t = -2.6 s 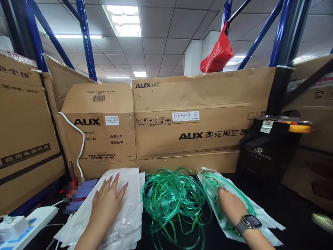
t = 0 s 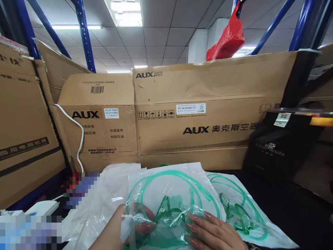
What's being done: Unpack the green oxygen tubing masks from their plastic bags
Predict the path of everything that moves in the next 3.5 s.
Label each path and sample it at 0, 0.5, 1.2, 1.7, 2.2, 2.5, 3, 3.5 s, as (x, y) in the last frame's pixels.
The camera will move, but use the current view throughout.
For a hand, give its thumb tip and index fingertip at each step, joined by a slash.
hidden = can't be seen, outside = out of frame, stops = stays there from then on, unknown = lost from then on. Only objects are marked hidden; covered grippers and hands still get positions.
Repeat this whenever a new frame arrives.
white and clear plastic bag: (172, 207) (171, 199) (230, 149) (201, 167) (157, 178) (117, 193) (120, 199) (117, 201)
green oxygen mask with tubing: (170, 212) (166, 205) (171, 194) (171, 196) hidden hidden hidden hidden
left hand: (153, 222)/(151, 219) (142, 200)/(141, 197) (161, 206)/(167, 199) (186, 233)/(181, 211) (149, 195)/(147, 190) (99, 178)/(95, 173) (140, 233)/(148, 196) (135, 198)/(128, 183)
right hand: outside/(190, 243) (209, 246)/(190, 227) (241, 183)/(230, 168) (218, 193)/(204, 179) (180, 237)/(166, 225) (178, 241)/(164, 220) (190, 205)/(175, 196) (199, 199)/(182, 181)

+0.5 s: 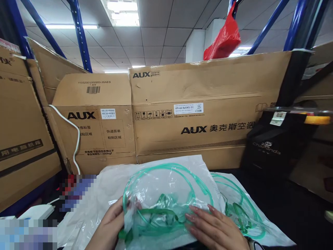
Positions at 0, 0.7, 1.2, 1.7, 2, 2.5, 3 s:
white and clear plastic bag: (169, 200) (228, 149) (199, 167) (155, 179) (115, 194) (117, 201) (114, 203)
green oxygen mask with tubing: (164, 207) (169, 195) (170, 196) hidden hidden hidden hidden
left hand: (139, 202)/(139, 199) (159, 208)/(166, 200) (185, 234)/(179, 211) (147, 197)/(145, 191) (96, 181)/(92, 175) (138, 235)/(146, 197) (133, 199)/(126, 184)
right hand: (207, 247)/(188, 229) (239, 182)/(227, 168) (216, 193)/(202, 179) (179, 239)/(165, 227) (177, 242)/(163, 221) (189, 206)/(173, 197) (198, 199)/(181, 181)

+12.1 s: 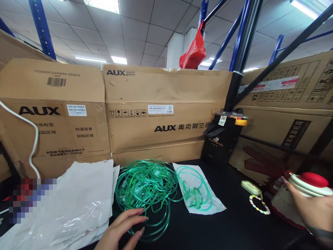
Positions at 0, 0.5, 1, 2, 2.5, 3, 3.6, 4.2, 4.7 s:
white and clear plastic bag: (197, 189) (195, 189) (195, 163) (132, 205) (137, 193) (118, 180) (126, 187) (137, 193) (135, 192)
green oxygen mask with tubing: (194, 190) (193, 191) (189, 166) (131, 211) (137, 199) (122, 183) (130, 189) (139, 200) (142, 200)
left hand: (137, 230)/(146, 218) (122, 184)/(125, 176) (125, 194)/(130, 184) (105, 185)/(106, 183) (117, 181)/(114, 175) (113, 182)/(113, 177) (131, 191)/(127, 185) (139, 197)/(138, 189) (136, 195)/(135, 187)

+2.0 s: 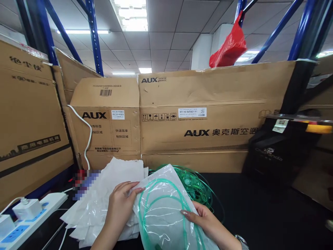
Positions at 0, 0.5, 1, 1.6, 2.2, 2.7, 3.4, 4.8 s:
white and clear plastic bag: (166, 214) (172, 202) (152, 183) (160, 192) (171, 202) (170, 200) (173, 209) (174, 209)
green oxygen mask with tubing: (166, 221) (173, 208) (156, 187) (166, 196) (176, 210) (181, 212) hidden (211, 204)
left hand: (140, 186)/(140, 184) (152, 184)/(146, 177) (148, 184)/(147, 179) (166, 197)/(159, 190) (175, 207)/(170, 197) (173, 204)/(167, 194) (150, 187)/(157, 208) (108, 203)/(122, 189)
right hand: (184, 212)/(179, 210) (187, 202)/(183, 206) (199, 193)/(191, 187) (188, 216)/(182, 191) (184, 246)/(174, 212) (189, 226)/(189, 226) unknown

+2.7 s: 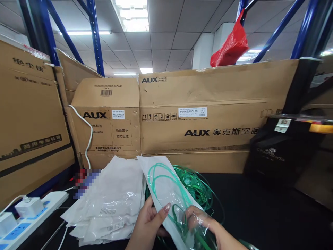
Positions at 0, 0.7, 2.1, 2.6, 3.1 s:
white and clear plastic bag: (169, 200) (172, 209) (173, 209) (179, 209) (150, 205)
green oxygen mask with tubing: (180, 212) hidden (207, 202) (215, 191) (228, 184)
left hand: (172, 203)/(167, 194) (149, 186)/(156, 208) (108, 202)/(122, 188) (161, 224)/(179, 208) (131, 194)/(136, 189)

